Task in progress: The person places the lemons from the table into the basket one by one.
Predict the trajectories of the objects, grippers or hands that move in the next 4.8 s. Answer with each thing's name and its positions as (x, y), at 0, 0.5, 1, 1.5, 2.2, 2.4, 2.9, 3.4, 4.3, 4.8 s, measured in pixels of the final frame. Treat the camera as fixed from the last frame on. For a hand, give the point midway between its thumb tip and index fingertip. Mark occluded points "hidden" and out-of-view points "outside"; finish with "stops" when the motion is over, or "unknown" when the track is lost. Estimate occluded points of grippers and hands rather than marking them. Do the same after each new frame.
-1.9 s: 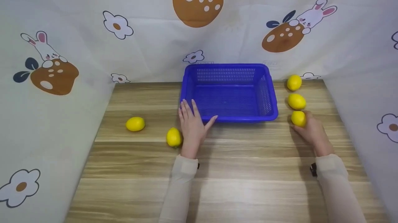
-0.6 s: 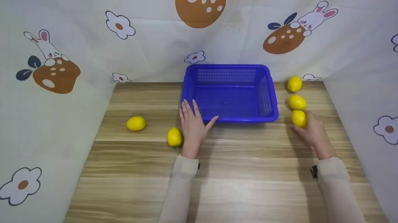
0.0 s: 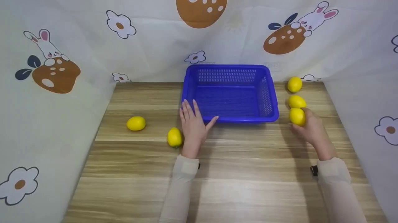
yellow lemon: (298, 116) (297, 114) (296, 112) (296, 108) (296, 105) (295, 104) (291, 103) (289, 100) (285, 96) (281, 94)
right hand: (295, 118) (294, 116) (293, 113) (293, 110) (291, 107) (290, 106) (286, 104) (284, 101) (281, 99) (276, 96)

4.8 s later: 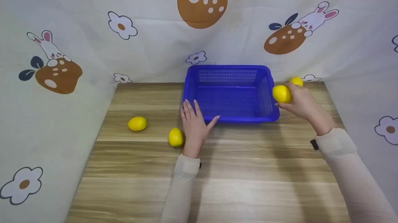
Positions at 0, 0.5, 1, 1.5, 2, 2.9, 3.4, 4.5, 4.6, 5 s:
yellow lemon: (282, 94) (277, 92) (274, 89) (269, 87) (263, 84) (231, 87) stops
right hand: (277, 96) (272, 95) (270, 92) (266, 90) (259, 88) (256, 86) (258, 87) (265, 93) (266, 92) (268, 93)

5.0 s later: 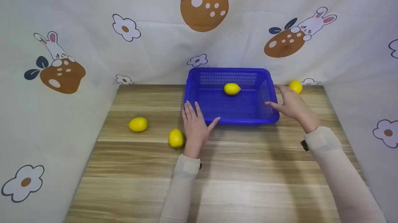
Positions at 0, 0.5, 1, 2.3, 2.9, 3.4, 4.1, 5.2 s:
right hand: (268, 95) (275, 95) (281, 97) (292, 100) (292, 100) (293, 102) (293, 102) (291, 104)

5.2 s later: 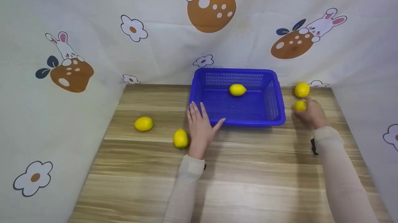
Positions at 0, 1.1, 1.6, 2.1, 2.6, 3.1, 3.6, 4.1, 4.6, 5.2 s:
yellow lemon: (301, 107) (302, 107) (304, 107) (307, 106) (308, 105) (309, 104) (310, 102) (310, 99) (308, 96) (305, 92)
right hand: (297, 106) (298, 109) (301, 109) (303, 108) (304, 107) (305, 106) (306, 104) (305, 101) (304, 98) (300, 95)

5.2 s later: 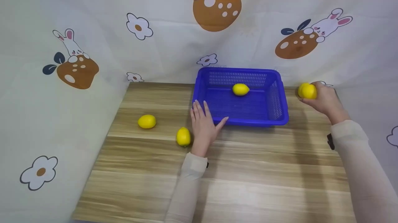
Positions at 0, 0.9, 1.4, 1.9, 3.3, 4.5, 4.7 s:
yellow lemon: (309, 92) (301, 85) (297, 83) (293, 82) (281, 81) (271, 81) (270, 81)
right hand: (304, 95) (295, 88) (292, 86) (288, 85) (275, 84) (265, 86) (265, 86)

